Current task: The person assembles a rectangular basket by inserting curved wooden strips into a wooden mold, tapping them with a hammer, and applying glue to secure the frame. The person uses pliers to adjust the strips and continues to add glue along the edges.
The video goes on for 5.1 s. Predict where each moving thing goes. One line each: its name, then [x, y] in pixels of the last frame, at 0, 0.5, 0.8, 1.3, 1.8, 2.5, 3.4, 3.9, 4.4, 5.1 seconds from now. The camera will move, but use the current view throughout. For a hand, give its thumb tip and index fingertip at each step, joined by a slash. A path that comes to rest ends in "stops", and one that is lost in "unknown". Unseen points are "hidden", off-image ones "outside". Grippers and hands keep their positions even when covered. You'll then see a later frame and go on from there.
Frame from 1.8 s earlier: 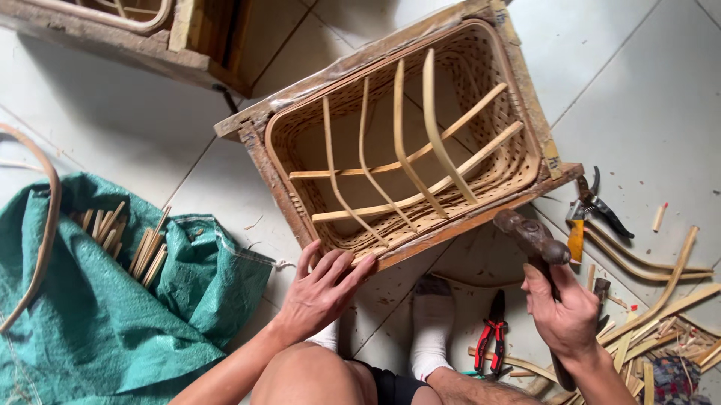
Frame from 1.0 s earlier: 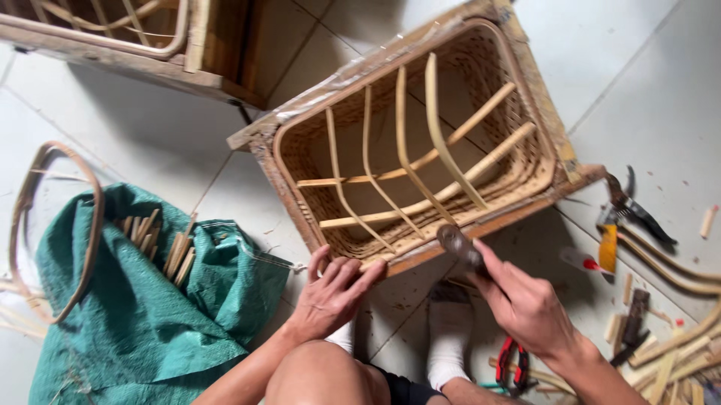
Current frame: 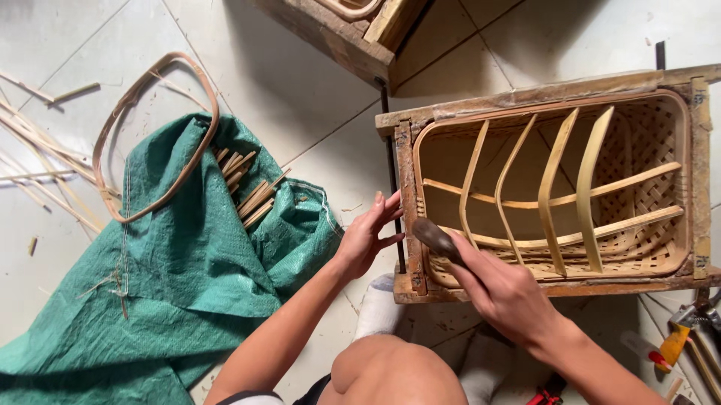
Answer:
wooden mold with woven basket: [552, 191] [536, 182] [535, 182] [546, 186] [531, 186] [529, 191] [546, 186] [544, 196] [556, 183] [561, 181]
hammer with dark handle: [464, 261] [461, 159] [567, 163] [564, 150] [708, 170] outside [602, 377] stops
glue bottle with red cap: [642, 349] [642, 349] [642, 349] [642, 349] [642, 349] [642, 349] [662, 343] [688, 218] [507, 137] [495, 124]
left hand: [378, 199]/[400, 196] [390, 208]/[395, 191] [375, 186]/[376, 168] [439, 84]/[419, 109] [435, 84]/[415, 111] [448, 96]/[430, 98] [437, 138]/[443, 91] [436, 140]/[440, 122] [431, 164]/[413, 125] [428, 166]/[414, 131]
right hand: [454, 273]/[451, 233] [440, 145]/[434, 108] [535, 120]/[530, 94] [538, 120]/[531, 98] [689, 107]/[669, 127] outside [642, 327]/[648, 333] [643, 237]/[666, 210] [522, 154]/[516, 124] [521, 131]/[505, 110]

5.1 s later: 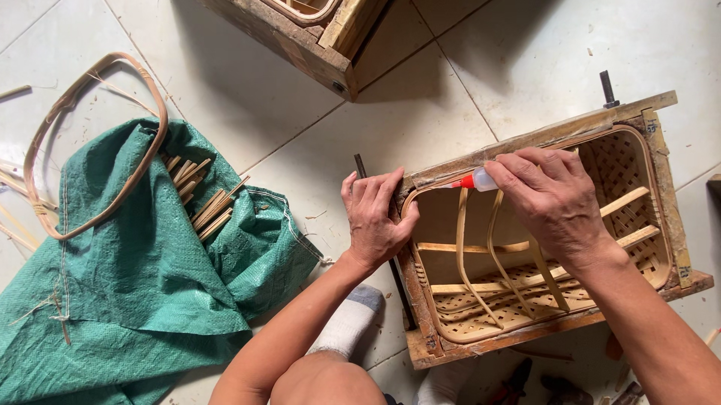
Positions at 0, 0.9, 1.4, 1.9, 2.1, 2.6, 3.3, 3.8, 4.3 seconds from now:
glue bottle with red cap: [482, 180] [459, 221] [513, 203] [499, 179] [498, 177] [532, 166] [529, 166] [574, 161] [580, 156]
left hand: [412, 205]/[400, 170] [470, 241]/[465, 218] [433, 225]/[412, 183] [413, 201]/[404, 169] [413, 202]/[404, 167] [412, 203]/[402, 168] [413, 204]/[403, 168] [415, 206]/[408, 170] [415, 208]/[409, 173]
right hand: [504, 182]/[491, 162] [467, 239]/[469, 198] [519, 213]/[520, 183] [516, 179]/[508, 156] [519, 176]/[508, 154] [545, 163]/[538, 146] [545, 164]/[538, 145] [583, 161]/[581, 144] [597, 150]/[592, 140]

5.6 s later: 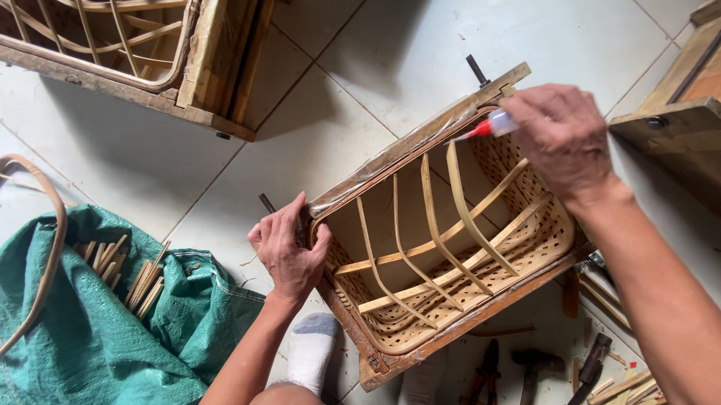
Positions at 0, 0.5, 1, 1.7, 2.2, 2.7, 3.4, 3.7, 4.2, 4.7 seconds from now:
glue bottle with red cap: [500, 123] [467, 127] [558, 179] [560, 174] [562, 145] [536, 110] [565, 203] [564, 193] [569, 197] [590, 236]
right hand: [507, 114]/[508, 105] [486, 117]/[477, 107] [543, 189]/[562, 171] [545, 181]/[556, 172] [563, 156]/[572, 128] [552, 109]/[547, 86] [556, 212]/[564, 199] [555, 200]/[558, 194] [562, 201]/[563, 200] [582, 242]/[587, 234]

